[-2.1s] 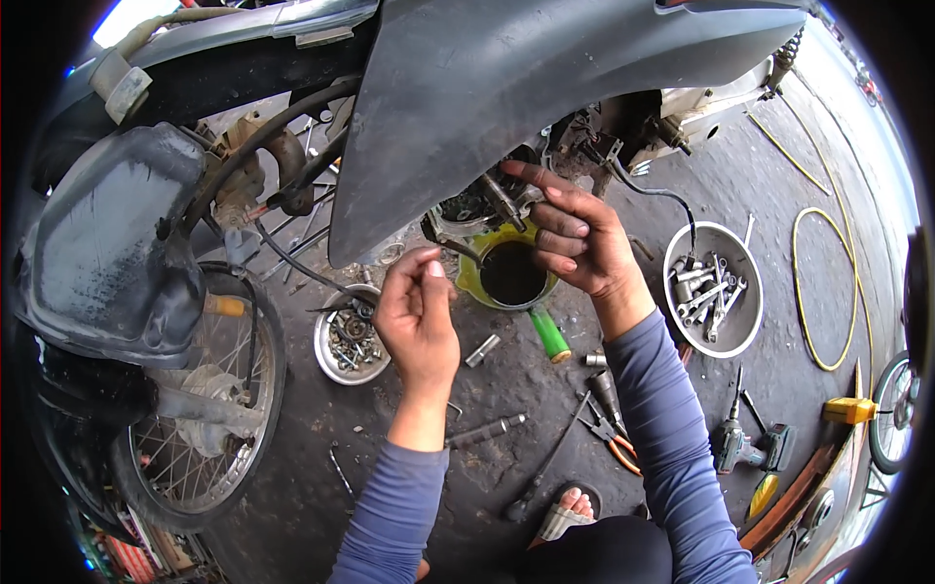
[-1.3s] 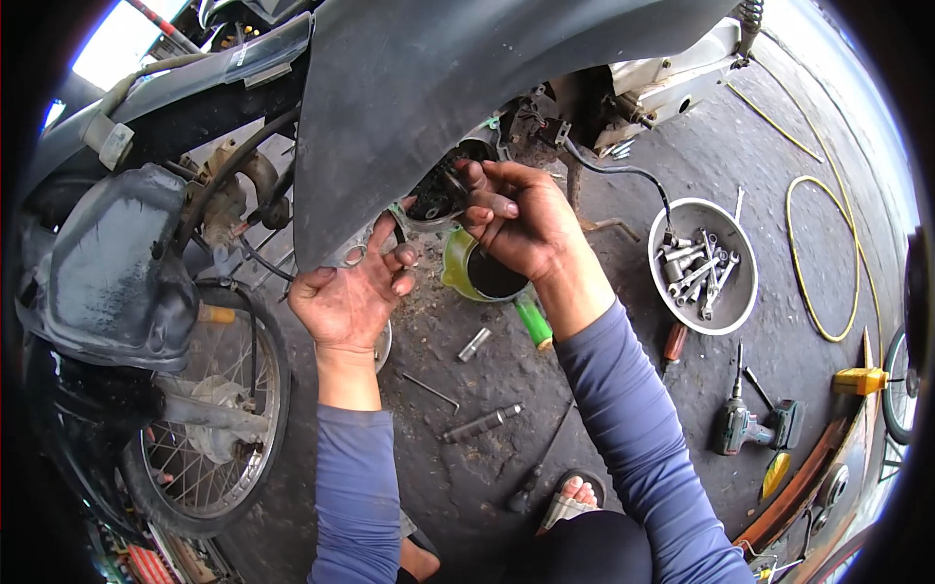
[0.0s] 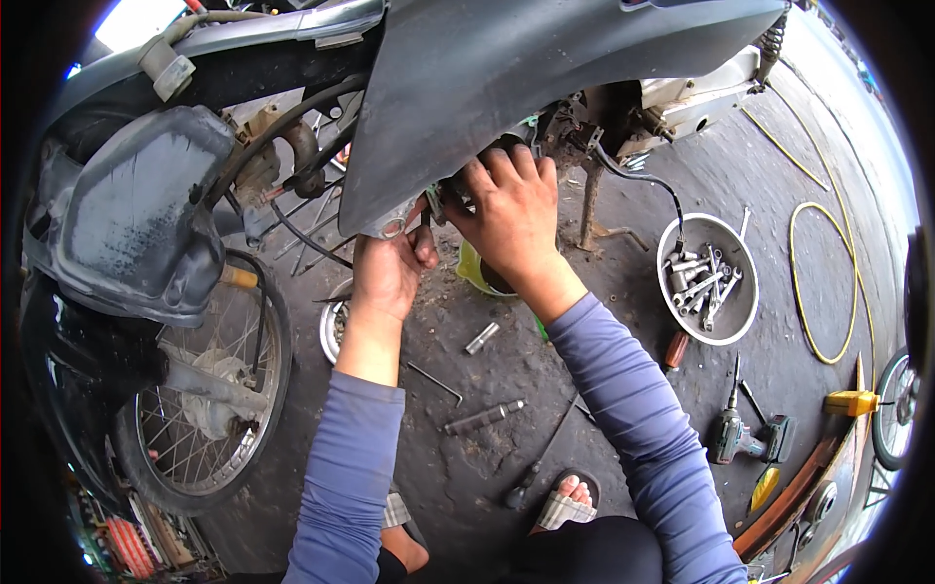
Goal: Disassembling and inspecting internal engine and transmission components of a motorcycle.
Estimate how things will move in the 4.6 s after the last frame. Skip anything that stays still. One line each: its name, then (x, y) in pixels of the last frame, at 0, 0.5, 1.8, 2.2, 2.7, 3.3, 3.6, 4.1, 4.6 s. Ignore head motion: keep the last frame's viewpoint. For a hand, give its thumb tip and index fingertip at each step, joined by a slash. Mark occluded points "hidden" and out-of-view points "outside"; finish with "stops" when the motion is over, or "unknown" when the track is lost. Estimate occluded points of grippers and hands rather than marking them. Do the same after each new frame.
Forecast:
grey plastic side fairing with red stripe: (489, 80) (489, 80) (489, 80) (489, 80) (489, 80) (489, 80) (489, 80) (470, 91) (455, 102)
left hand: (392, 206)/(411, 193) (412, 347)/(413, 339) (456, 213)/(471, 176) (455, 182)/(467, 175) (452, 174)/(461, 181) (471, 174)/(475, 184) (447, 250)/(434, 244) (376, 248)/(375, 236) (355, 251)/(357, 241)
right hand: (457, 201)/(468, 159) (458, 358)/(447, 324) (503, 167)/(499, 157) (502, 167)/(499, 157) (500, 171)/(498, 159) (503, 180)/(503, 158) (517, 184)/(518, 157) (515, 174)/(525, 152) (519, 186)/(519, 178)

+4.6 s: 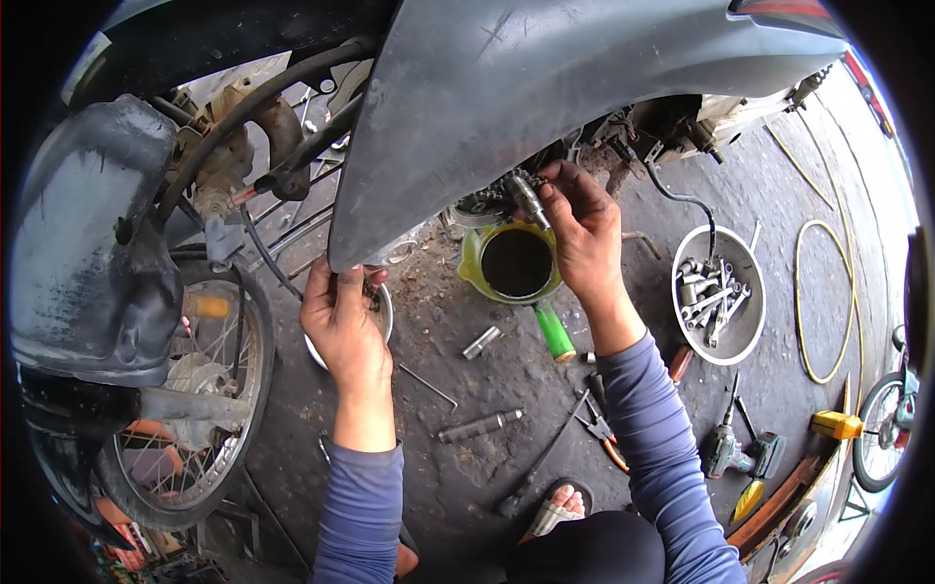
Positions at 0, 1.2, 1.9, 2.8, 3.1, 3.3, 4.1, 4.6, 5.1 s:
dark metal timing chain: (522, 180) (284, 369) hidden hidden hidden hidden hidden hidden hidden
grey plastic side fairing with red stripe: (504, 88) (538, 73) (538, 73) (538, 73) outside outside outside outside outside
left hand: (348, 258)/(349, 244) (263, 371)/(263, 359) (434, 387)/(431, 376) (406, 321)/(386, 257) (379, 306)/(420, 266) (375, 262)/(400, 217) (349, 213)/(340, 176) (458, 165)/(436, 101) (450, 120)/(452, 108)
right hand: (546, 190)/(545, 179) (564, 359)/(558, 358) (576, 379)/(581, 368) (633, 233)/(657, 180) (472, 306)/(423, 251) (481, 312)/(460, 270) (466, 327)/(409, 262) (470, 338)/(401, 267) (459, 333)/(410, 265)

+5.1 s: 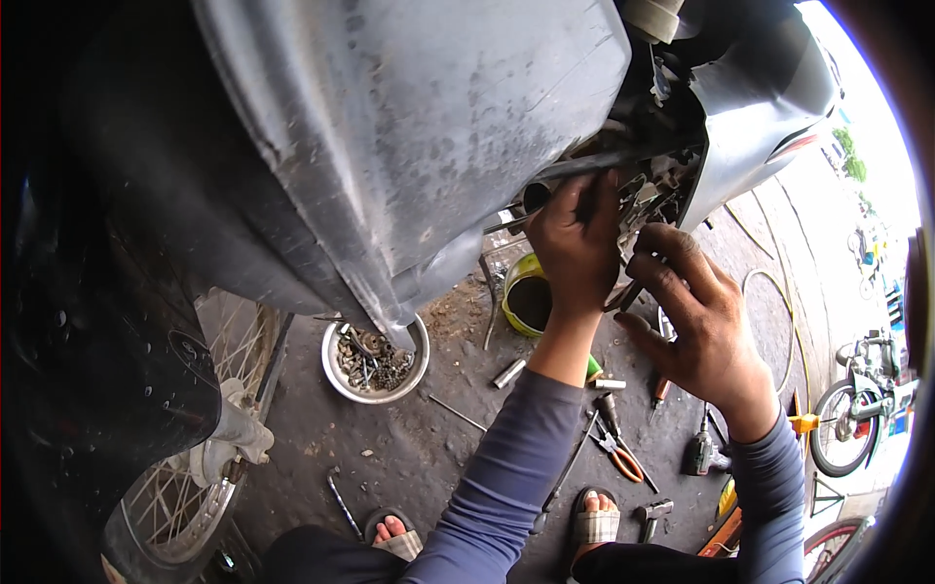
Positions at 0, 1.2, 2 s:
grey plastic side fairing with red stripe: (748, 131) (715, 137) (715, 137)
left hand: (607, 182)/(605, 174) (588, 329)/(590, 335) (879, 303)/(870, 292)
right hand: (634, 316)/(638, 264) (680, 558)/(675, 536) (803, 577)/(796, 582)

